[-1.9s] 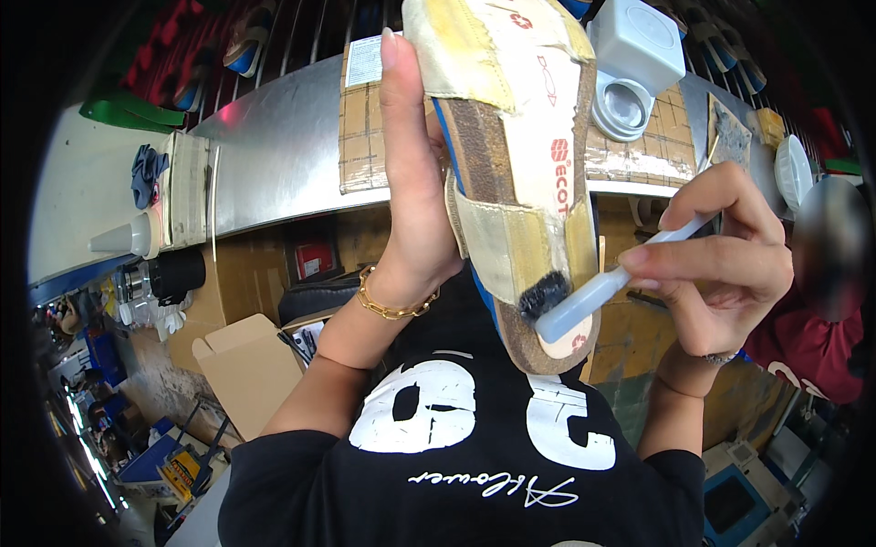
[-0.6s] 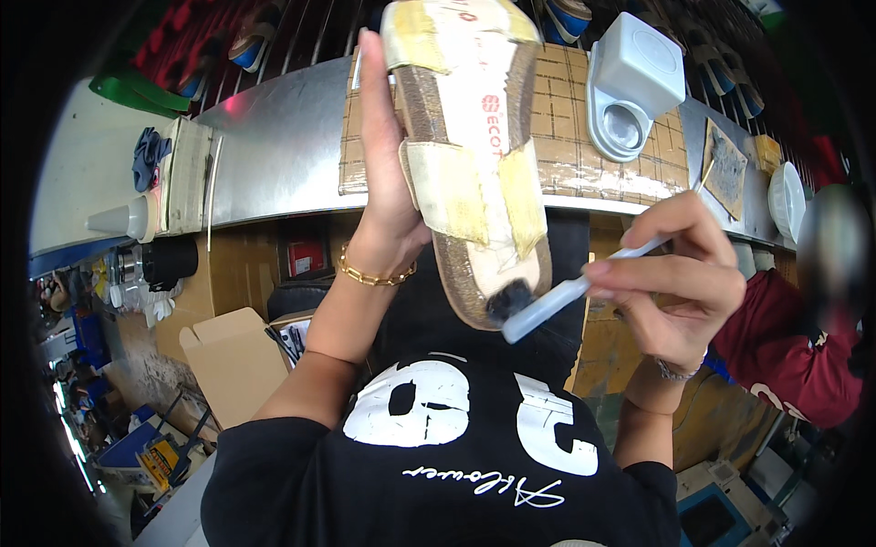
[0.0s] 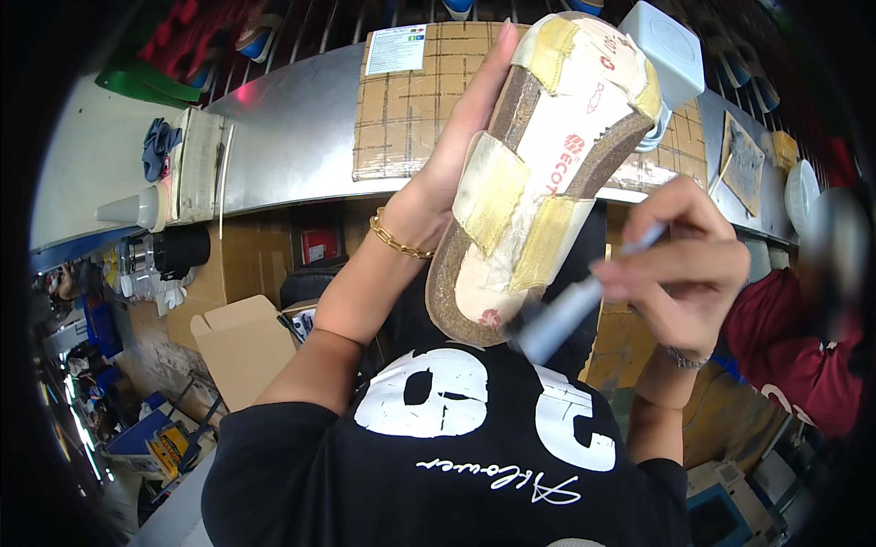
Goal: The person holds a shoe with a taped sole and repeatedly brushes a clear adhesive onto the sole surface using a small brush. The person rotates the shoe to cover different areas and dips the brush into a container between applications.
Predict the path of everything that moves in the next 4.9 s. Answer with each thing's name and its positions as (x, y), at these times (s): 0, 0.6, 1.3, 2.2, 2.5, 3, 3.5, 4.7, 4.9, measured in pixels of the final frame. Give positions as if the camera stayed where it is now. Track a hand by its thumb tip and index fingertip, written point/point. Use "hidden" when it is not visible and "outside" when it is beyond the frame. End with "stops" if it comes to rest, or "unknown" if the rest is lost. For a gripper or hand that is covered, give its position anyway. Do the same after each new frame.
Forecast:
cream-strapped cork sandal on blue last: (541, 178) (504, 136) (332, 7) (316, 3) stops
cream-strapped cork sandal on blue last: (458, 7) (458, 7) (458, 7) outside (436, 12) (411, 50) (480, 182) (592, 213) (591, 211)
small white-handled glue brush with black bristles: (582, 298) (568, 318) (667, 154) (655, 171) (676, 143) (663, 126) (675, 130) (700, 175) (691, 199)
left hand: (477, 22)/(590, 55) (425, 25)/(524, 39) (289, 1)/outside outside (340, 40)/(423, 29) (231, 164)/(325, 19) (512, 171)/(448, 82) (544, 194)/(558, 138) (542, 194)/(553, 126)
right hand: (603, 301)/(607, 279) (602, 302)/(599, 275) (670, 167)/(673, 155) (653, 185)/(650, 164) (689, 167)/(693, 151) (674, 146)/(678, 135) (691, 146)/(688, 138) (716, 189)/(732, 165) (710, 212)/(724, 182)

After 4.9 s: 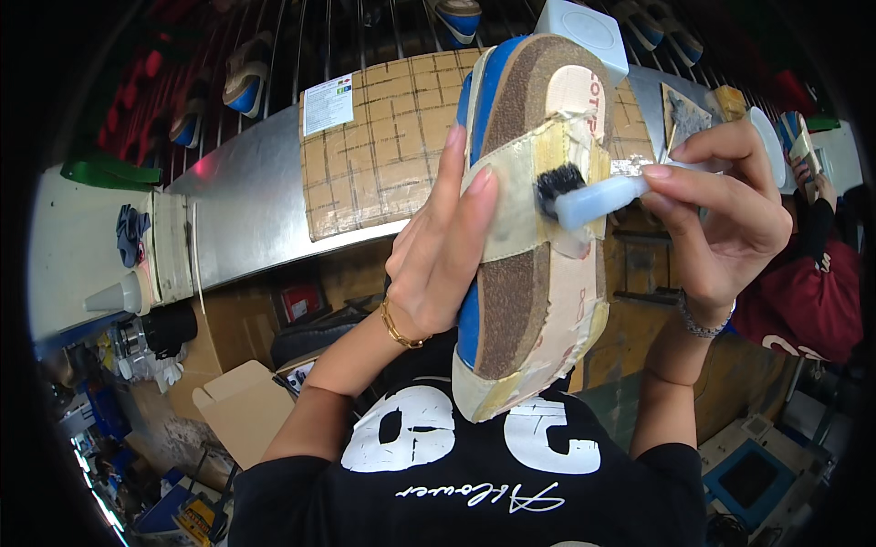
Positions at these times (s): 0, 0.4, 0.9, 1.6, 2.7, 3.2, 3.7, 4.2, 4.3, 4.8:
cream-strapped cork sandal on blue last: (534, 226) (532, 220) (511, 196) (498, 211) (476, 199) (483, 210) (482, 208) (454, 175) (453, 174) (444, 189)
small white-handled glue brush with black bristles: (623, 191) (628, 173) (603, 175) (599, 267) (572, 214) (564, 302) (561, 351) (538, 308) (524, 323) (523, 343)
left hand: (480, 223)/(473, 156) (475, 211)/(449, 129) (481, 190)/(418, 121) (473, 184)/(403, 116) (483, 136)/(374, 78) (481, 151)/(381, 78) (470, 159)/(398, 78) (446, 128)/(341, 70) (447, 130)/(342, 71) (434, 142)/(375, 76)
right hand: (648, 198)/(652, 165) (647, 193)/(649, 160) (636, 194)/(643, 161) (614, 271)/(623, 234) (593, 235)/(602, 204) (574, 298)/(581, 273) (594, 325)/(588, 300) (565, 334)/(557, 301) (560, 328)/(553, 293) (558, 314)/(541, 294)

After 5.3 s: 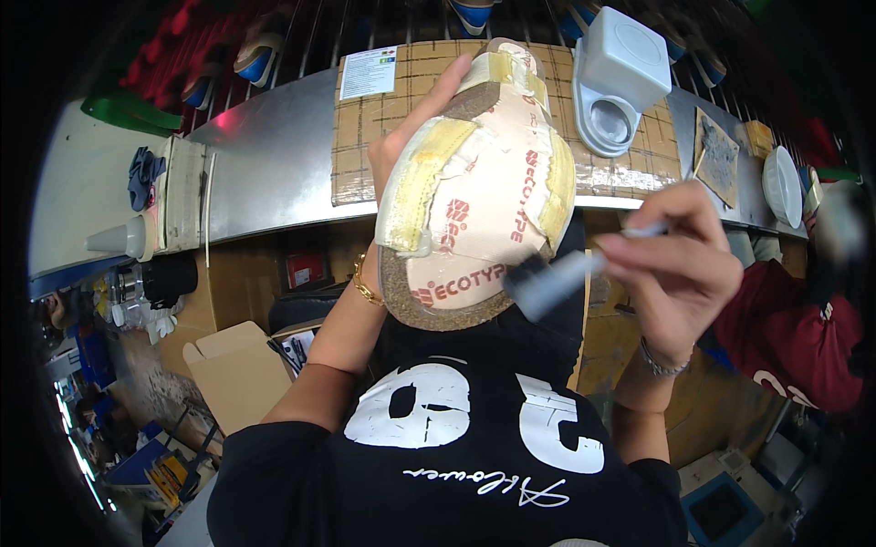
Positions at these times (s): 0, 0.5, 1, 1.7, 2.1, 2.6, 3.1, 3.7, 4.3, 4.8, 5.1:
cream-strapped cork sandal on blue last: (479, 191) (431, 178) (415, 166) (547, 186) (572, 195) (584, 203) (578, 201) (550, 203) (532, 199) (542, 214) (532, 210)
small white-handled glue brush with black bristles: (578, 269) (692, 277) (628, 133) (628, 168) (648, 135) (667, 189) (647, 234) (637, 106) (598, 164) (609, 191) (600, 226)
left hand: (491, 142)/(460, 67) (448, 164)/(438, 100) (329, 85)/(483, 70) (480, 121)/(553, 137) (519, 183)/(577, 177) (524, 194)/(583, 189) (502, 147)/(587, 161) (445, 69)/(569, 100) (421, 74)/(552, 82) (420, 75)/(573, 96) (389, 50)/(573, 88)
right hand: (593, 267)/(595, 245) (662, 246)/(665, 217) (644, 145)/(646, 138) (651, 176)/(664, 152) (684, 160)/(697, 135) (686, 196)/(707, 168) (665, 236)/(687, 203) (663, 159)/(664, 131) (640, 197)/(651, 170) (633, 198)/(642, 168) (632, 226)/(633, 194)

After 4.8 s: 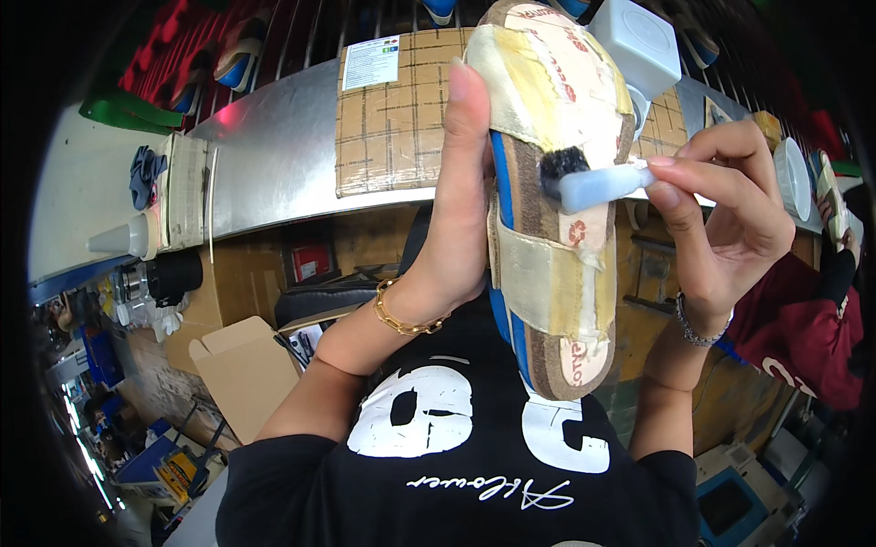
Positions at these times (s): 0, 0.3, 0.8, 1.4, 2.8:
cream-strapped cork sandal on blue last: (554, 202) (544, 198) (533, 193) (520, 196) (386, 129)
small white-handled glue brush with black bristles: (623, 179) (615, 216) (614, 235) (608, 281) (583, 263)
left hand: (423, 57)/(584, 80) (389, 33)/(583, 72) (348, 58)/(554, 56) (336, 80)/(534, 36) (251, 201)/(211, 91)
right hand: (648, 186)/(657, 155) (647, 216)/(648, 182) (646, 240)/(647, 200) (648, 290)/(647, 235) (617, 272)/(629, 234)

